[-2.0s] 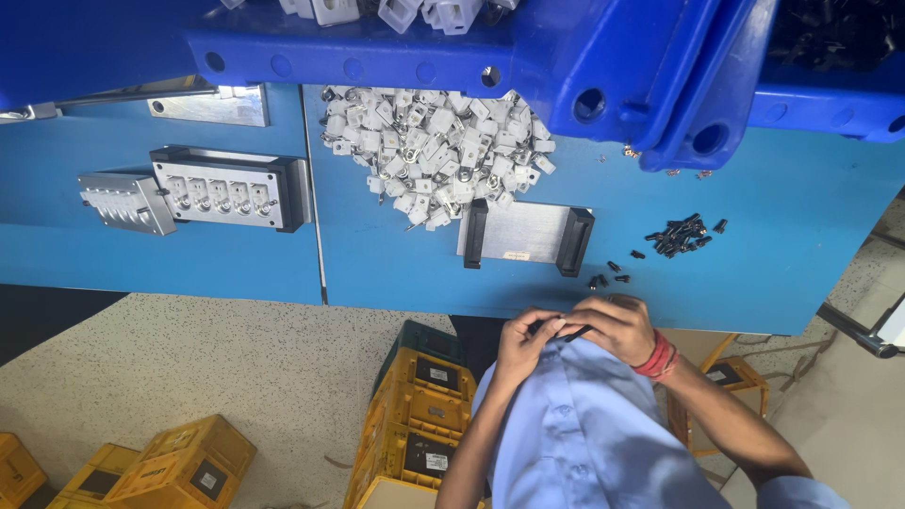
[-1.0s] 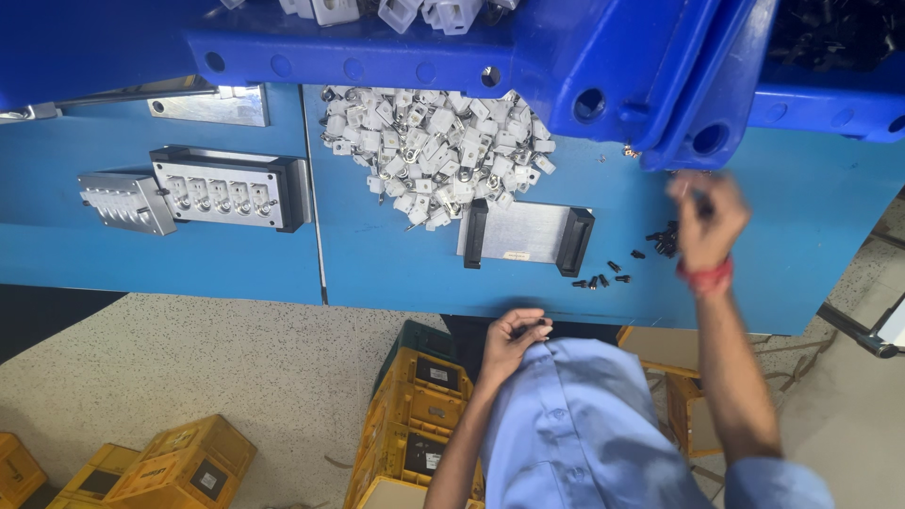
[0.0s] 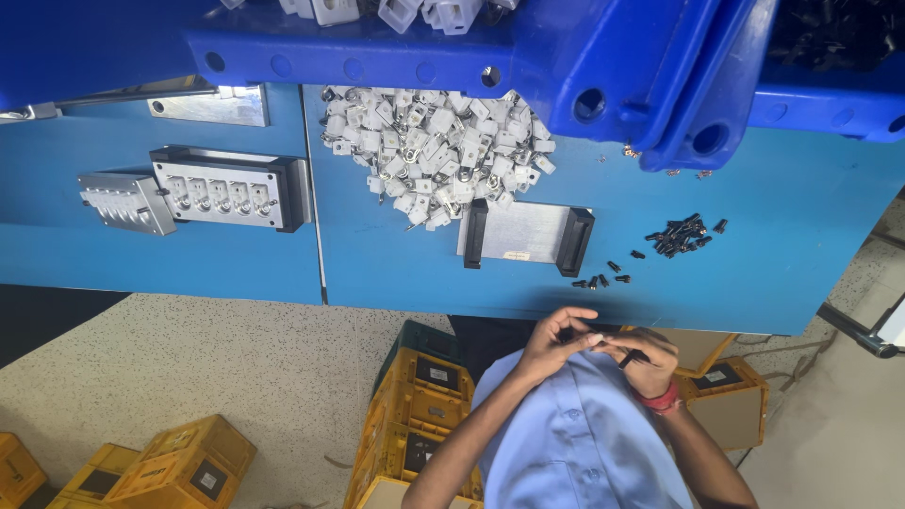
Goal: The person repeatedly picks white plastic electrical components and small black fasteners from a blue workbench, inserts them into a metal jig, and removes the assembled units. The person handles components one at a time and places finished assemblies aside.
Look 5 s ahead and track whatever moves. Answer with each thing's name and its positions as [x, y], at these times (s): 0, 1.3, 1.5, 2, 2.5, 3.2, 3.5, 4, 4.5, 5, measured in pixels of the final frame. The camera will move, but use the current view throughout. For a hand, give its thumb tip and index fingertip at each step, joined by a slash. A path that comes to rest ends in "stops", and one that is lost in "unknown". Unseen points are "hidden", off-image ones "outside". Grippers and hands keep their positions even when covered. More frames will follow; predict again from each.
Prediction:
metal jig plate with five slots: hidden hidden hidden hidden hidden [193, 257] [193, 257] [193, 257] [193, 257] [230, 269]
black tweezers: [631, 356] [709, 220] [599, 326] [597, 350] [671, 251] [628, 301] [610, 321] [580, 356] [478, 352] [469, 348]
small black pin: [597, 342] [589, 268] stops
small black pin: hidden [543, 311] [563, 322] [574, 343] [599, 266] stops
left hand: [597, 338]/[595, 317] [548, 314]/[548, 300] [561, 320]/[566, 308] [576, 347]/[575, 323] [551, 327]/[560, 314] [557, 306]/[565, 295] [554, 315]/[555, 296] [547, 357]/[547, 316] [428, 347]/[426, 325] [245, 295]/[221, 249]
right hand: [601, 349]/[611, 337] [681, 208]/[683, 202] [594, 321]/[600, 307] [581, 352]/[584, 340] [643, 237]/[650, 239] [707, 124]/[705, 133] [684, 142]/[684, 145] [557, 364]/[559, 356] [473, 370]/[469, 345] [467, 359]/[470, 335]

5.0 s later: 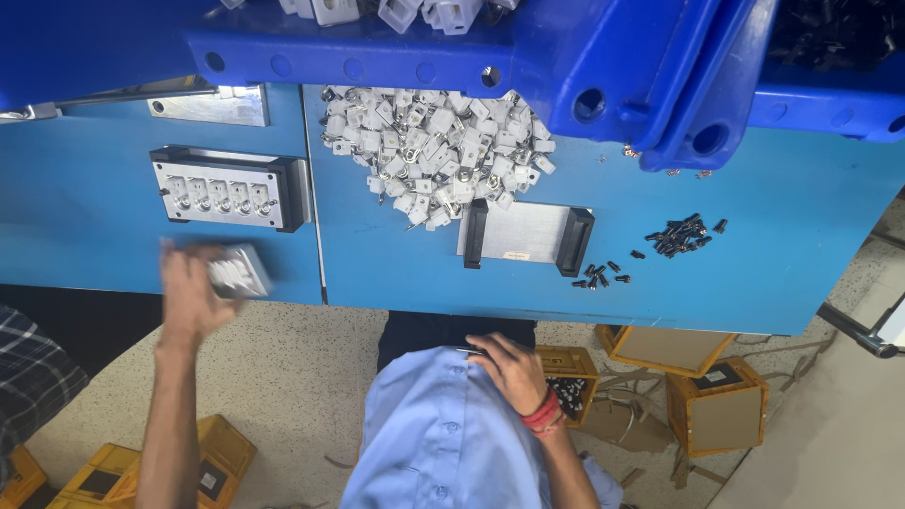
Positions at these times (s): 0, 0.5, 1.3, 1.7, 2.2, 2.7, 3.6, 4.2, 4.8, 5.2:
metal jig plate with five slots: [231, 270] [536, 260] [529, 242] stops
black tweezers: [471, 351] [507, 352] [586, 334] [566, 317] [538, 297] [538, 300] [530, 343] [530, 333] [530, 363] [539, 323]
white plastic switch housing: hidden hidden hidden hidden [418, 253] [440, 275] [478, 315] [492, 324] [495, 322] [490, 244]
left hand: [245, 296]/[221, 251] [505, 288]/[541, 224] [354, 157]/[335, 124] [421, 224]/[402, 206] [451, 246]/[416, 231] [443, 250]/[436, 234] [478, 323]/[471, 306] [503, 333]/[509, 308] [498, 331]/[510, 309] [494, 264]/[490, 238]
right hand: [469, 361]/[471, 338] [508, 360]/[508, 343] [582, 340]/[577, 326] [564, 325]/[562, 312] [536, 304]/[540, 294] [532, 302]/[540, 295] [511, 347]/[516, 331] [521, 329]/[524, 319] [519, 365]/[518, 355] [549, 349]/[547, 345]

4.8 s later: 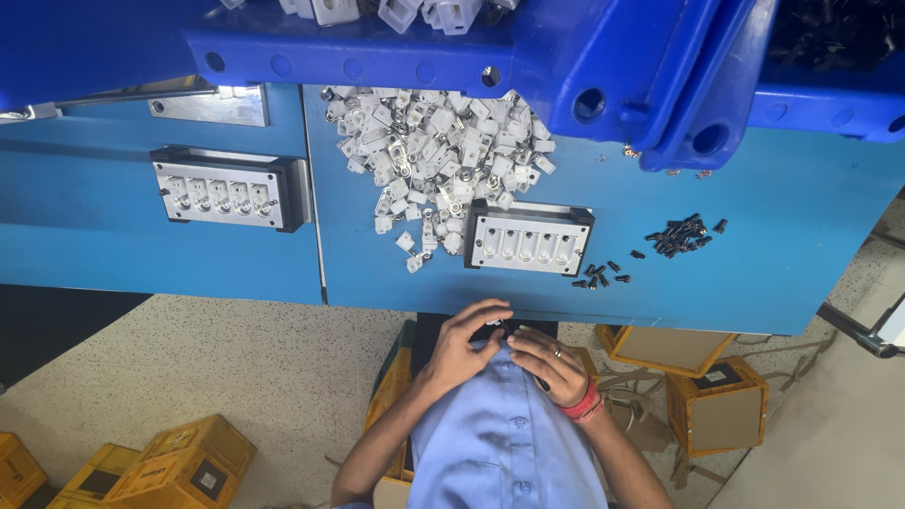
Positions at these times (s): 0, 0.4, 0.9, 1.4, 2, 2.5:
black tweezers: [529, 365] [538, 324] [595, 301] [564, 326] [547, 341] [548, 371]
white plastic switch housing: [493, 324] [488, 245] stops
white plastic switch housing: [416, 262] [416, 262] [415, 263] [454, 298] [513, 334] [509, 319]
small black pin: [580, 284] [580, 284] [578, 284] [538, 321] [523, 335] hidden
left hand: [496, 332]/[508, 310] [492, 265]/[488, 239] [435, 276]/[414, 260] [444, 303]/[445, 281] [515, 342]/[526, 318] [511, 327]/[522, 304]
right hand: [518, 366]/[516, 356] [547, 350]/[545, 346] [584, 299]/[589, 285] [543, 320]/[547, 312] [527, 339]/[533, 328] [532, 366]/[532, 356]

